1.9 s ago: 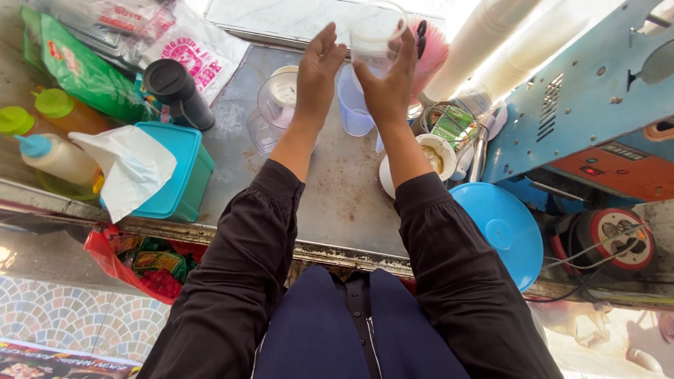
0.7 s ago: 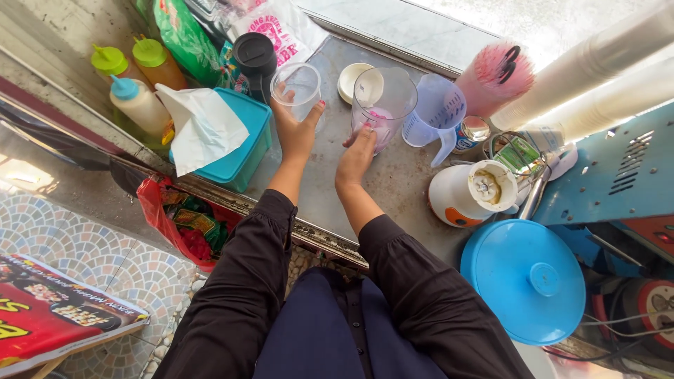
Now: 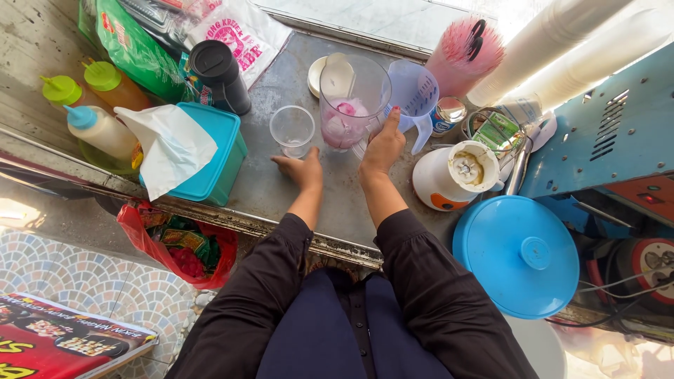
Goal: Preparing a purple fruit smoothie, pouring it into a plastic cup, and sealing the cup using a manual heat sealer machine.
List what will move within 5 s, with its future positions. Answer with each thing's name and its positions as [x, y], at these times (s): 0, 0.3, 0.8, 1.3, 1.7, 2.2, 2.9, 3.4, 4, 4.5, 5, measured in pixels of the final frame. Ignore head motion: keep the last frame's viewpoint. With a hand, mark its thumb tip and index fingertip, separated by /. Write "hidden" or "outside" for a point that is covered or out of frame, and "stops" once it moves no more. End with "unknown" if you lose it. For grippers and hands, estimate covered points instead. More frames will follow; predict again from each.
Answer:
clear plastic cup: [293, 133] [311, 117] stops
clear blender jar with purple fruit: [351, 103] [373, 82] [441, 74] [517, 105] [523, 132] [510, 141] stops
cream blender lid: [330, 77] [330, 77] [330, 77] [330, 77] [330, 77] [330, 77] [330, 77] [330, 77] [338, 81] [344, 72] [387, 7]
left hand: [314, 147]/[269, 157] [333, 137]/[308, 147] [382, 86]/[386, 72] [453, 106]/[467, 102] [461, 113]/[472, 115] [458, 115]/[469, 119] [435, 98]/[451, 99] [346, 60]/[355, 58] [331, 42]/[337, 36] [336, 31]/[340, 24] [350, 27]/[355, 18]
right hand: [401, 108]/[382, 136] [428, 91]/[413, 117] [528, 73]/[491, 100] [641, 101]/[572, 134] [647, 123]/[576, 150] [579, 118]/[559, 119] [647, 73]/[622, 82] [372, 62]/[374, 63] [335, 77]/[356, 65] [345, 81]/[356, 81] [389, 29]/[407, 17]

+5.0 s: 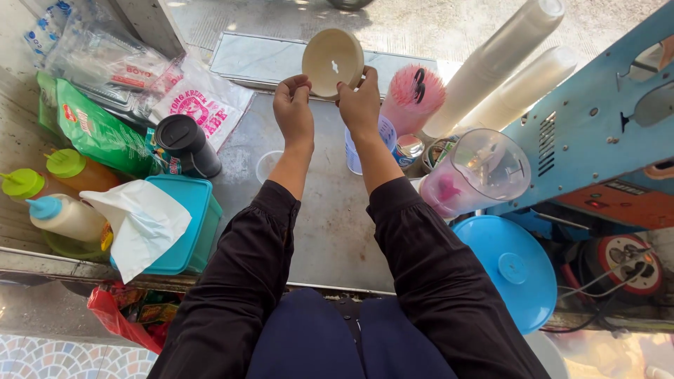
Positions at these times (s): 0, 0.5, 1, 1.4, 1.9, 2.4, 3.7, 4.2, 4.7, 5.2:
cream blender lid: [334, 64] [414, 60] [481, 131] [466, 146] [466, 141] [467, 130] stops
left hand: [303, 86]/[306, 78] [334, 70]/[357, 51] [456, 120]/[468, 97] [464, 125]/[469, 120] [464, 123]/[464, 113] [464, 117]/[469, 107] [493, 131]/[500, 115] [488, 130]/[498, 114] [476, 126]/[492, 112] [482, 127]/[496, 109]
right hand: [339, 83]/[354, 70] [440, 84]/[449, 43] [531, 141]/[515, 113] [494, 134]/[485, 125] [429, 198]/[462, 195] [388, 188]/[448, 193] [403, 209]/[445, 191] [402, 210]/[442, 190] [408, 210]/[443, 190] [434, 194]/[447, 182]

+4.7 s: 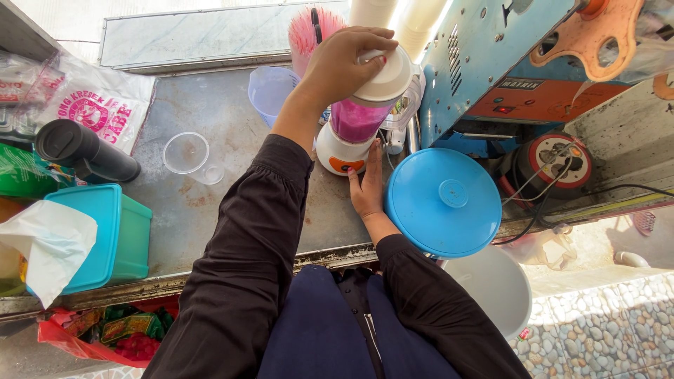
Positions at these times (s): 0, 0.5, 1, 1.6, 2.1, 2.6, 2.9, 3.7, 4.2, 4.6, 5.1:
round blue bucket lid: [445, 201] [445, 201] [445, 201] [453, 213] [470, 221] [536, 272] [566, 318] [508, 306] [502, 292] stops
left hand: [379, 61]/[392, 43] [383, 60]/[392, 37] [417, 164]/[420, 164] [416, 181]/[410, 163] [423, 179]/[417, 163] [482, 217]/[483, 199] [514, 265]/[520, 237] [491, 277]/[495, 257] [510, 280]/[522, 271] [521, 195]/[530, 188] [383, 68]/[381, 45]
right hand: [349, 167]/[377, 139] [369, 145]/[379, 130] [424, 132]/[423, 131] [435, 181]/[440, 177] [460, 193]/[455, 186] [528, 241]/[520, 234] [560, 293]/[558, 281] [509, 285]/[517, 280] [550, 277]/[544, 273] [547, 185]/[535, 179] [407, 78]/[408, 63]

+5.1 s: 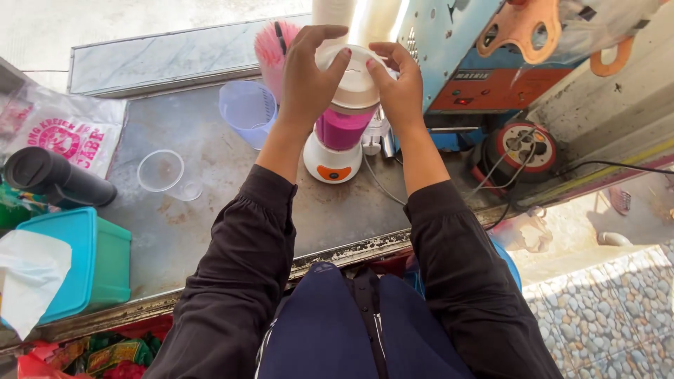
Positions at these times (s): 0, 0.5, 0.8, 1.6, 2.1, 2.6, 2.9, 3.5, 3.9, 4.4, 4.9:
clear plastic cup: [168, 176] [168, 176] [168, 176] [168, 176] [168, 176] [168, 176] [168, 176] [168, 176] [168, 176] [196, 159] [238, 145]
translucent blue measuring jug: [250, 112] [250, 112] [250, 112] [257, 111] [257, 114] [242, 88] [240, 77] [224, 78] stops
condensed milk can: [303, 109] [303, 109] [303, 109] [303, 109] [303, 109] [303, 109] [303, 109] [302, 105] [287, 118] [267, 117] [256, 116]
left hand: [346, 52]/[342, 31] [336, 61]/[337, 47] [338, 60]/[339, 43] [287, 133]/[276, 136] [259, 137]/[243, 141] [249, 115]/[241, 116] [247, 114]/[243, 110] [253, 134]/[251, 125] [233, 186]/[224, 196] [221, 168]/[181, 160] [250, 168]/[222, 139]
right hand: [371, 62]/[371, 48] [374, 61]/[366, 49] [377, 59]/[367, 46] [386, 59]/[371, 48] [274, 130]/[277, 104] [262, 116]/[267, 109] [261, 114]/[268, 103] [293, 115]/[327, 90] [272, 125]/[304, 107] [254, 129]/[283, 101] [264, 136]/[247, 97]

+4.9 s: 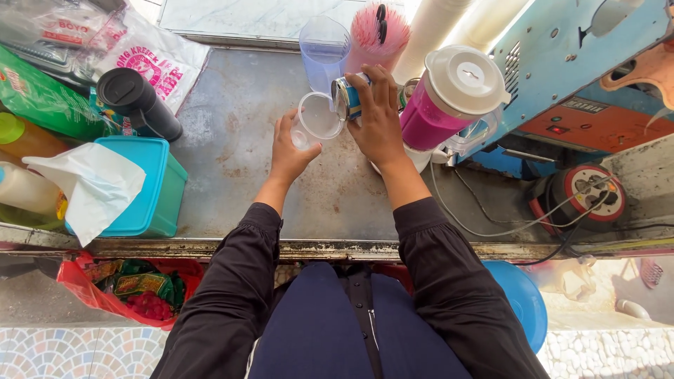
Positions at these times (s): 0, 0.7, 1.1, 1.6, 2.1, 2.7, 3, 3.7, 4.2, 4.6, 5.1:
clear plastic cup: [316, 120] [319, 118] [320, 121] [310, 121] [307, 118] [310, 108] stops
condensed milk can: [352, 97] [356, 102] [359, 99] [358, 94] [355, 92] [357, 89] [357, 87] [359, 85] [356, 85] stops
left hand: [318, 145]/[301, 110] [320, 145]/[304, 107] [320, 156]/[312, 113] [296, 138]/[303, 112] [272, 108]/[310, 118] [277, 108]/[305, 111] [277, 108]/[301, 107] [276, 108]/[306, 96] [278, 116]/[302, 104] [267, 112]/[307, 105] [267, 110]/[306, 106]
right hand: [347, 118]/[350, 76] [352, 121]/[350, 80] [354, 119]/[354, 79] [353, 114]/[355, 73] [349, 113]/[353, 70] [350, 111]/[357, 68] [350, 111]/[357, 67] [351, 107]/[360, 62] [349, 107]/[357, 62] stops

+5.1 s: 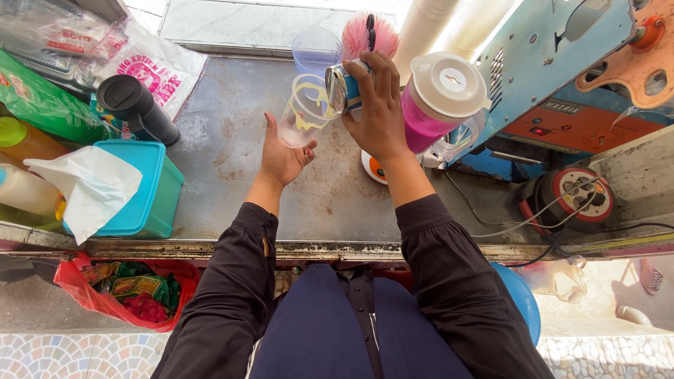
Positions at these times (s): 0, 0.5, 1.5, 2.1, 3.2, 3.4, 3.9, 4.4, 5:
clear plastic cup: [307, 111] [305, 116] [281, 103] [291, 121] [328, 146] stops
condensed milk can: [347, 86] [344, 88] [341, 100] [350, 124] stops
left hand: [265, 113]/[303, 109] [272, 115]/[305, 125] [275, 114]/[307, 124] [322, 149]/[303, 118] [337, 171]/[309, 146] [329, 171]/[300, 156] [408, 167]/[375, 129] [405, 172]/[376, 133] [393, 179]/[367, 142]
right hand: [343, 110]/[346, 66] [339, 112]/[345, 67] [326, 121]/[353, 82] [334, 128]/[363, 116] [353, 175]/[349, 159] [380, 179]/[378, 174] [377, 163]/[424, 150] [378, 169]/[426, 154] [380, 171]/[425, 154]

